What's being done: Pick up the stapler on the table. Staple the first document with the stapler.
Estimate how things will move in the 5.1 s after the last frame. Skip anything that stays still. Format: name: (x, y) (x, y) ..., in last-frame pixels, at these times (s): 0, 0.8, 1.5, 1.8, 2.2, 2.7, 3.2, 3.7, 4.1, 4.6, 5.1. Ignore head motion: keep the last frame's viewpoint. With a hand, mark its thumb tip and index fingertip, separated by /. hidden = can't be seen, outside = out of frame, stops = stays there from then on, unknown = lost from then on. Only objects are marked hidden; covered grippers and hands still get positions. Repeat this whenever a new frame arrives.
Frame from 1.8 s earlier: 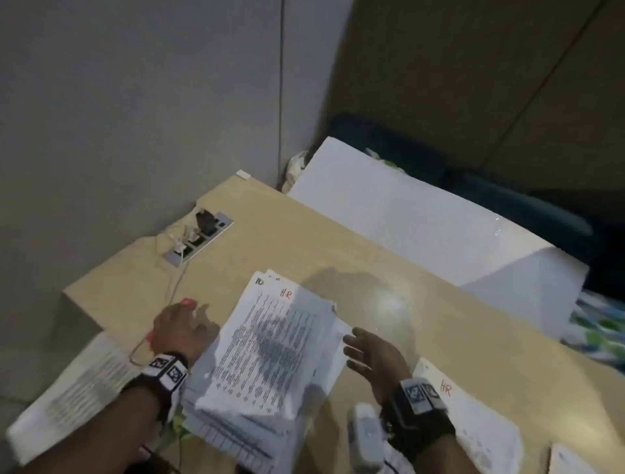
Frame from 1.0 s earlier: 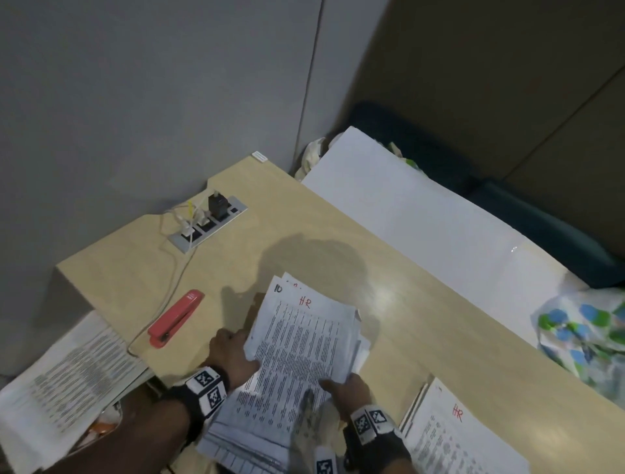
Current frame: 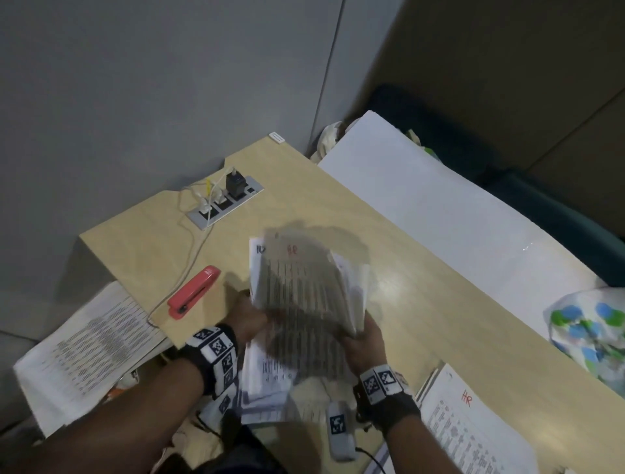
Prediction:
red stapler: (193, 291) (193, 291) (193, 291) (193, 291) (193, 291) (193, 291) (203, 294) (295, 285) (297, 305) (305, 298) (323, 296)
paper document marked 10 HR: (303, 318) (326, 282) (318, 282) (313, 281) (305, 287) (313, 282) (327, 336) (315, 350) (312, 340) (314, 336) (315, 321)
left hand: (292, 313)/(271, 300) (292, 291)/(275, 230) (294, 258)/(278, 252) (304, 256)/(299, 246) (270, 238)/(271, 247) (235, 255)/(223, 244) (209, 315)/(200, 295) (294, 294)/(282, 260) (300, 311)/(298, 295) (309, 306)/(299, 284) (313, 308)/(319, 291)
right hand: (330, 325)/(341, 314) (365, 279)/(389, 264) (370, 264)/(389, 244) (359, 267)/(399, 241) (354, 273)/(384, 250) (363, 273)/(370, 263) (373, 300)/(382, 291) (355, 319)/(358, 317) (355, 318)/(361, 318) (342, 298)/(369, 292) (308, 294)/(318, 290)

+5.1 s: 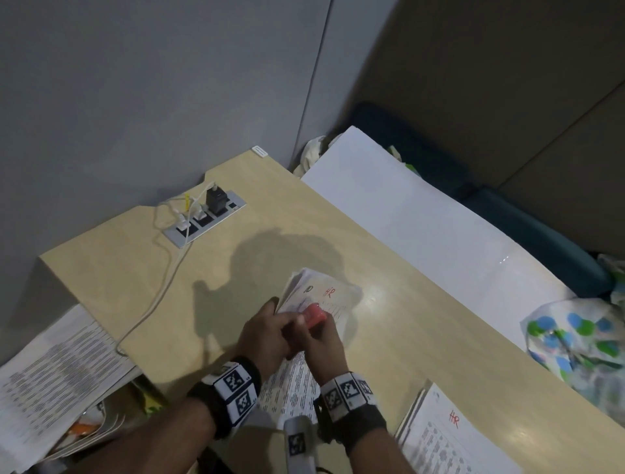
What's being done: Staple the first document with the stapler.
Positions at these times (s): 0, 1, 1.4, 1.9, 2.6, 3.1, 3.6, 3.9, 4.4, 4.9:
red stapler: (310, 321) (384, 312) (381, 321) (408, 303) (410, 312) (412, 314) (450, 334) (462, 308) (383, 258) (386, 275)
paper document marked 10 HR: (301, 347) (327, 282) (331, 283) (327, 292) (327, 295) (326, 296) (328, 297) (340, 298) (346, 304) (349, 316)
left hand: (299, 332)/(305, 315) (304, 271)/(294, 254) (300, 263)/(300, 260) (287, 277)/(290, 259) (273, 266)/(269, 245) (266, 277)/(270, 269) (265, 273)/(265, 273) (284, 264)/(284, 265) (317, 267)/(317, 263) (332, 279)/(327, 274)
right hand: (294, 318)/(304, 313) (365, 285)/(379, 291) (361, 301)/(378, 296) (384, 279)/(404, 275) (386, 283)/(406, 279) (387, 288)/(407, 282) (442, 305)/(463, 296) (466, 272)/(486, 255) (404, 214)/(391, 217) (391, 222)/(378, 229)

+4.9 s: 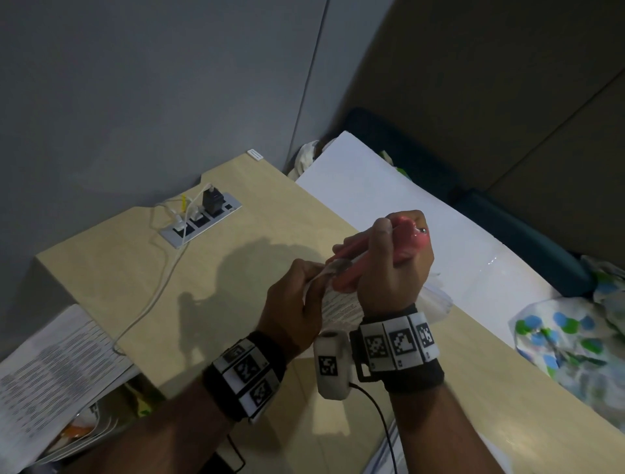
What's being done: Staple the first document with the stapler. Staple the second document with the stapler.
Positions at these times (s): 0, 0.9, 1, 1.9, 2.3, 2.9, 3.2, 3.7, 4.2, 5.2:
red stapler: (379, 254) (399, 262) (399, 263) (434, 325) (389, 333) (330, 342) (324, 359) (346, 373) (467, 465) outside
paper document marked 10 HR: (344, 308) (333, 338) (330, 337) (318, 293) (317, 283) (265, 330) (265, 340) (278, 356) (268, 343) (268, 343)
paper document marked HR: (391, 455) (391, 455) (391, 455) (391, 455) (391, 455) (391, 455) (391, 455) (391, 455) (391, 455) outside
left hand: (328, 273)/(323, 269) (346, 295)/(357, 289) (345, 293)/(355, 285) (305, 237)/(315, 239) (270, 187)/(280, 189) (255, 264)/(247, 269) (225, 313)/(224, 308) (241, 320)/(243, 308) (342, 369)/(354, 362) (418, 424)/(422, 402)
right hand: (384, 216)/(371, 225) (395, 226)/(384, 241) (395, 227)/(385, 240) (424, 304)/(430, 297) (380, 291)/(372, 310) (320, 328)/(318, 321) (314, 342)/(314, 341) (328, 364)/(334, 352) (449, 454)/(448, 447) (487, 472)/outside

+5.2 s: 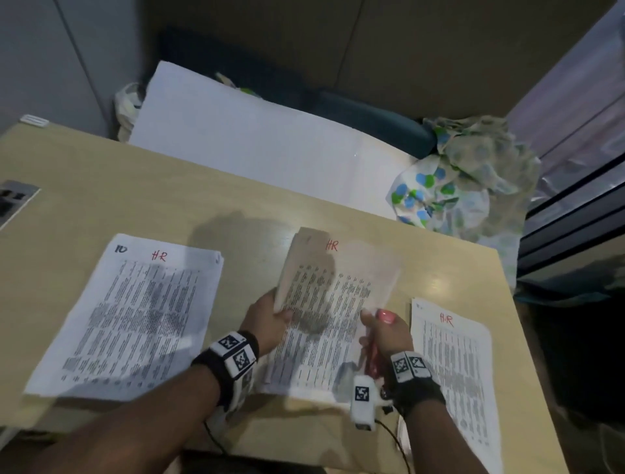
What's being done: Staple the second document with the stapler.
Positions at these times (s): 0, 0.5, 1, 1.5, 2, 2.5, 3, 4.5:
red stapler: (378, 337) (374, 294) (399, 279) (407, 275) (407, 278) (409, 282) (412, 282) (340, 226)
left hand: (291, 310)/(293, 291) (297, 269)/(278, 224) (312, 255)/(306, 247) (295, 246)/(299, 220) (293, 247)/(285, 228) (289, 251)/(285, 254) (285, 259)/(284, 262) (303, 248)/(308, 268)
right hand: (360, 315)/(367, 323) (350, 270)/(372, 270) (380, 256)/(393, 252) (389, 254)/(399, 254) (392, 256)/(399, 259) (392, 260)/(400, 263) (396, 260)/(404, 261) (341, 193)/(334, 202)

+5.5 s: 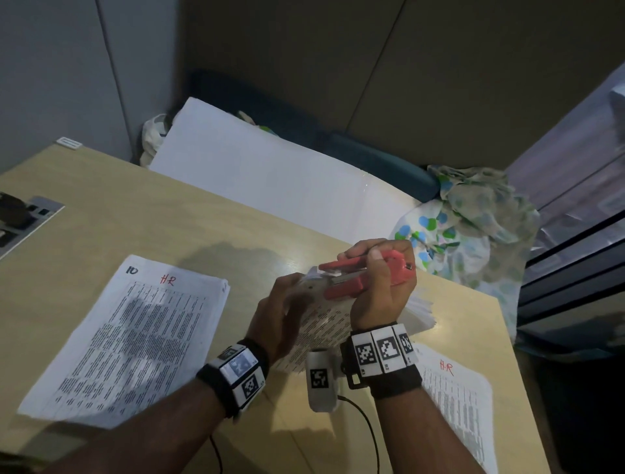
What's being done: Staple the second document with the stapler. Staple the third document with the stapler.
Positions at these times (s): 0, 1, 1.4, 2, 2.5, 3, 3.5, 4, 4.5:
red stapler: (367, 273) (351, 264) (369, 257) (335, 298) (243, 306) (205, 337) (249, 324) (298, 342) (353, 366)
paper document marked HR: (330, 321) (325, 323) (324, 320) (243, 258) (174, 301) (142, 343) (177, 335) (226, 358) (220, 357)
left hand: (318, 298)/(313, 281) (325, 297)/(319, 280) (317, 288)/(312, 270) (195, 186)/(181, 167) (108, 282)/(102, 292) (80, 336)/(80, 330) (118, 327)/(117, 321) (179, 351)/(178, 337) (240, 355)/(255, 327)
right hand: (372, 247)/(369, 247) (346, 227)/(343, 250) (371, 223)/(364, 233) (311, 275)/(325, 274) (228, 287)/(235, 288) (184, 331)/(196, 326) (234, 331)/(248, 320) (282, 350)/(290, 340) (344, 374)/(351, 372)

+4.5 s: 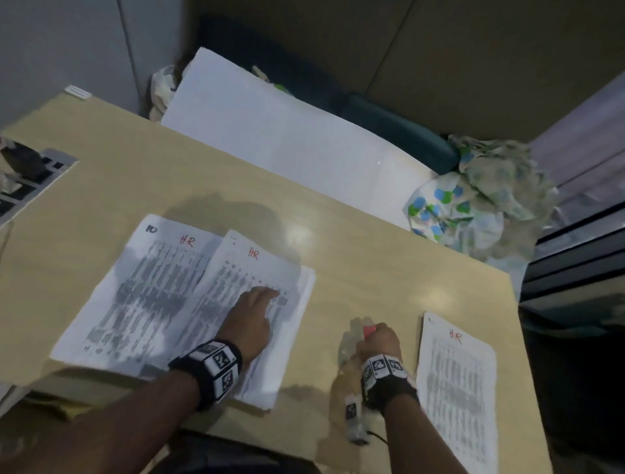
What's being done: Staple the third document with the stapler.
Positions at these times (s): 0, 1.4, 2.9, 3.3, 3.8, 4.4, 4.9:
red stapler: (369, 332) (432, 384) (420, 369) (416, 364) (448, 320) (467, 324) (474, 322)
paper document marked HR: (457, 393) (437, 367) (412, 368) (406, 364) (462, 313) (495, 318) (501, 304)
left hand: (262, 316)/(277, 290) (361, 363)/(358, 348) (346, 350)/(338, 346) (349, 341)/(343, 323) (368, 308)/(379, 295) (408, 296)/(401, 250) (412, 275)/(413, 274)
right hand: (361, 339)/(366, 338) (411, 376)/(414, 385) (398, 372)/(400, 373) (398, 363)/(406, 363) (430, 313)/(440, 322) (447, 309)/(470, 287) (450, 308)/(465, 309)

